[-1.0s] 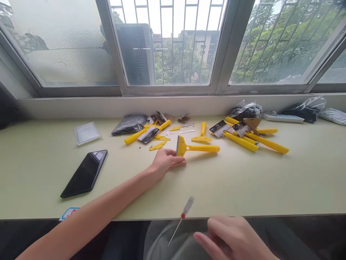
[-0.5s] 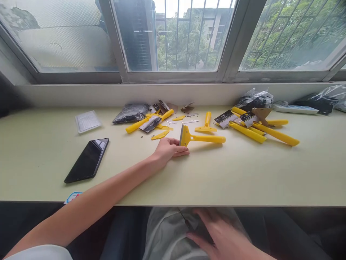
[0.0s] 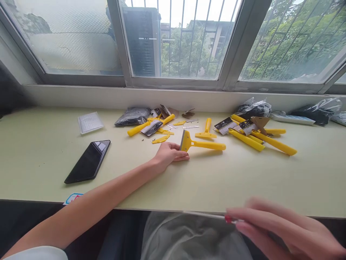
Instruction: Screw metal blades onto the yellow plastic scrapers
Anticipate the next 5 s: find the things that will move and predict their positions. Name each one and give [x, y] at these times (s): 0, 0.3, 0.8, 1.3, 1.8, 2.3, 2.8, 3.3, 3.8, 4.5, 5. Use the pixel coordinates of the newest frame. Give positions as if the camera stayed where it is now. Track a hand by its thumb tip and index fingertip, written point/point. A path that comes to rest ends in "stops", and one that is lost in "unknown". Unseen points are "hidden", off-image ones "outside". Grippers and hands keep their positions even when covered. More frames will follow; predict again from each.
small screwdriver with clear and red handle: [197, 186] [208, 157] [202, 159] [202, 159] [201, 158] [201, 158] [202, 158] [200, 161] [201, 159] [202, 158] [200, 157]
yellow plastic scraper: [198, 144] [199, 143] [200, 144] [199, 143] [197, 140] [196, 139] [196, 139] [196, 138] [195, 138] [198, 133] [198, 135]

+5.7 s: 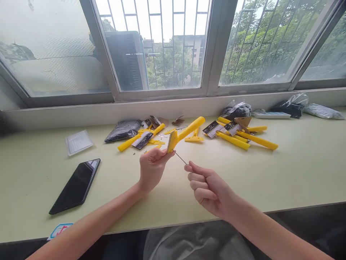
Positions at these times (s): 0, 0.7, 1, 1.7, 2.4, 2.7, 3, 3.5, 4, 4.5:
small screwdriver with clear and red handle: [187, 165] [199, 140] [185, 156] [225, 124] [198, 150] [203, 138] [199, 138] [203, 134] [205, 136] [197, 145]
yellow plastic scraper: [183, 134] [185, 149] [181, 153] [205, 139] [181, 162] [182, 139] [178, 141] [180, 143] stops
printed cardboard sleeve: [143, 140] [143, 140] [143, 140] [144, 139] [142, 137] [152, 138] [161, 138] [162, 141] [159, 142] [169, 147]
left hand: [175, 154]/[165, 160] [168, 151]/[167, 154] [173, 157]/[176, 160] [145, 144]/[140, 141] [148, 140]/[138, 136] [158, 142]/[150, 136] [162, 145]/[156, 142] [155, 140]/[152, 142] [159, 141]/[155, 144] [162, 146]/[162, 144]
right hand: [189, 161]/[193, 169] [194, 150]/[194, 141] [185, 155]/[181, 153] [217, 123]/[220, 133] [193, 149]/[197, 151] [197, 136]/[200, 140] [194, 137]/[195, 140] [196, 137]/[199, 138] [198, 136]/[201, 136] [192, 145]/[193, 146]

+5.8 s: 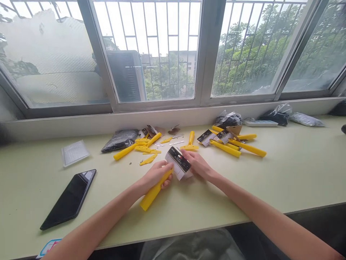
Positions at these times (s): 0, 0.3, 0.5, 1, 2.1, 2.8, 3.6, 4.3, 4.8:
small screwdriver with clear and red handle: hidden hidden [184, 155] hidden hidden hidden hidden [193, 136] [183, 147]
yellow plastic scraper: [159, 186] [158, 184] [159, 184] [215, 128] [225, 134] stops
yellow plastic scraper: [191, 143] [191, 143] [191, 143] [191, 143] [190, 141] [191, 139] [188, 136] [189, 128] [189, 136]
printed cardboard sleeve: [178, 162] [173, 160] [173, 159] [230, 135] [226, 142] stops
left hand: [178, 163]/[173, 169] [172, 159]/[169, 165] [172, 159]/[170, 163] [175, 159]/[175, 166] [181, 145]/[180, 143] [188, 145]/[186, 139] [182, 141]/[185, 142] [174, 132]/[176, 136] [173, 134]/[175, 140]

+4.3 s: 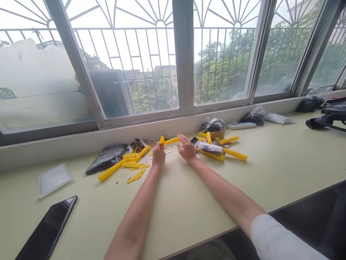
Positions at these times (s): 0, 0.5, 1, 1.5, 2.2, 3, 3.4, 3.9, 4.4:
small screwdriver with clear and red handle: [181, 146] [172, 159] hidden hidden [170, 165] [172, 176] [174, 183] [178, 182] [179, 182]
yellow plastic scraper: [169, 142] [169, 151] [179, 156] [174, 161] [165, 168] [169, 168] [173, 172] stops
metal scraper blade: [169, 152] [168, 152] [167, 153] [163, 155] [157, 161] [165, 158] [177, 171] stops
left hand: [161, 144]/[164, 148] [160, 147]/[163, 152] [163, 155]/[164, 156] unknown
right hand: [179, 145]/[177, 137] [173, 154]/[174, 154] [179, 159]/[184, 160] [178, 164]/[181, 162] [167, 172]/[171, 171] [168, 171]/[168, 170] [169, 173]/[166, 167] [174, 169]/[165, 161] [175, 169]/[165, 161]

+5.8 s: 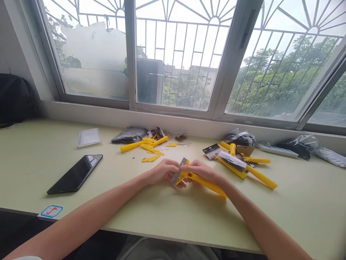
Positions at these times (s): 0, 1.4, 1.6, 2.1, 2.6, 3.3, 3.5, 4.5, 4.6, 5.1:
small screwdriver with clear and red handle: hidden [188, 183] [189, 183] [191, 182] [190, 183] [195, 160] [179, 156] [199, 161] [199, 159] [195, 157]
yellow plastic scraper: [199, 181] [192, 170] [192, 171] [194, 171] [191, 170] [197, 184] [178, 185] [176, 173] [179, 172] [180, 170]
metal scraper blade: [180, 171] [190, 173] [190, 175] [194, 175] [184, 169] [175, 176] [156, 178] [157, 168] [161, 168] [161, 166]
left hand: [182, 171]/[184, 175] [180, 169]/[185, 170] [177, 169]/[185, 172] [182, 168]/[187, 170] [182, 171]/[182, 173] [181, 177]/[181, 177] [161, 179]/[163, 180] [161, 169]/[162, 170] [164, 168]/[165, 169] [165, 167]/[166, 168]
right hand: [181, 168]/[190, 181] [188, 168]/[190, 169] [191, 168]/[188, 167] [192, 166]/[187, 163] [187, 169]/[189, 173] [184, 161]/[191, 168] [172, 158]/[170, 158] [198, 163]/[192, 161] [198, 160]/[194, 161] [191, 160]/[191, 164]

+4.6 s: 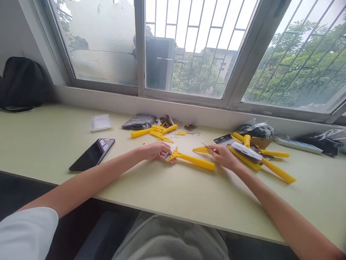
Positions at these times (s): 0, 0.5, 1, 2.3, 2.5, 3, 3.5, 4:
small screwdriver with clear and red handle: [209, 148] [207, 145] [214, 140] [202, 144] [178, 144] [176, 147] [182, 148] [193, 164]
flat yellow clamp plate: [201, 150] [198, 154] [198, 146] [197, 150] [174, 154] [173, 154] [176, 156] [175, 156]
right hand: [208, 149]/[204, 150] [203, 148]/[202, 153] [207, 140]/[212, 146] [194, 147]/[194, 150] [174, 151]/[175, 154] [168, 156]/[169, 157] [176, 149]/[177, 150] [180, 158]/[178, 157]

